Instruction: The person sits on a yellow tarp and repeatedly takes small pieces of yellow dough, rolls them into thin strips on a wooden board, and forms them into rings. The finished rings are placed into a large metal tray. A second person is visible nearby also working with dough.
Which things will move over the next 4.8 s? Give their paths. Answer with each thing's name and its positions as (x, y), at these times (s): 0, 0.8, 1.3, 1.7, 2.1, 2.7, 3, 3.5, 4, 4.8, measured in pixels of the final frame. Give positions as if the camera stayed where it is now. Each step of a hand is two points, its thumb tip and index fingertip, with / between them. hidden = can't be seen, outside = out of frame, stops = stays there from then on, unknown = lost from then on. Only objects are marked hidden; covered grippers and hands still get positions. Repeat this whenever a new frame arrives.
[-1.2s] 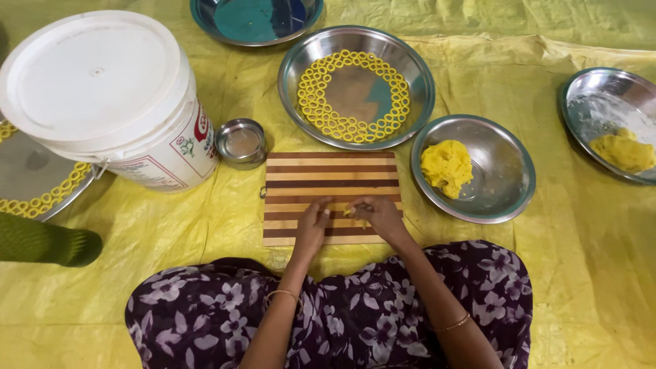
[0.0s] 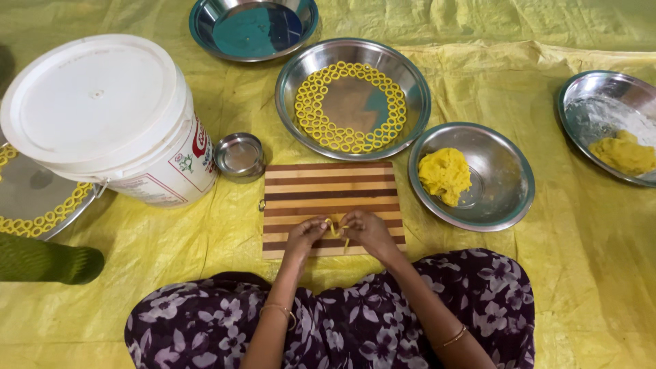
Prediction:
thin yellow dough strip: (346, 242) (348, 239) (349, 239) (353, 236) (367, 209) stops
right hand: (342, 231)/(342, 226) (346, 224)/(346, 219) (346, 226)/(347, 220) (354, 225)/(349, 221) (342, 225)/(338, 216) (339, 226)/(337, 216) (333, 229)/(332, 216) stops

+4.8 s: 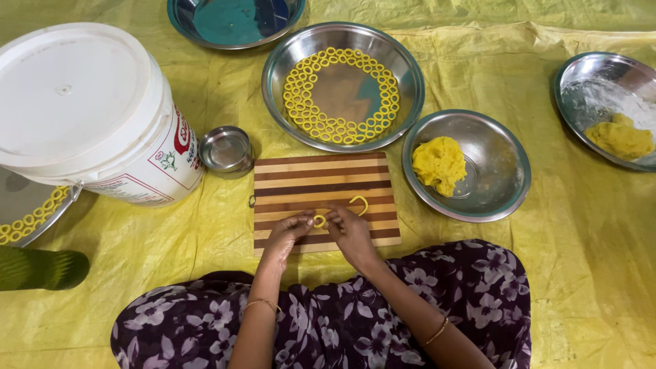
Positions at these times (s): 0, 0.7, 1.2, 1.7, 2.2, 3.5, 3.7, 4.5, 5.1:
small yellow dough ring: (319, 220) (317, 226) (320, 223) (319, 203) (332, 94) (322, 77) (321, 76) stops
left hand: (314, 224)/(316, 217) (314, 225)/(313, 221) (314, 224)/(315, 221) (296, 201)/(301, 201) stops
right hand: (329, 225)/(326, 205) (328, 227)/(324, 206) (326, 226)/(325, 207) (327, 209)/(326, 200) (343, 98)/(341, 94) (337, 95)/(331, 79) (337, 95)/(331, 79) (333, 94)/(327, 81) (320, 99)/(319, 89)

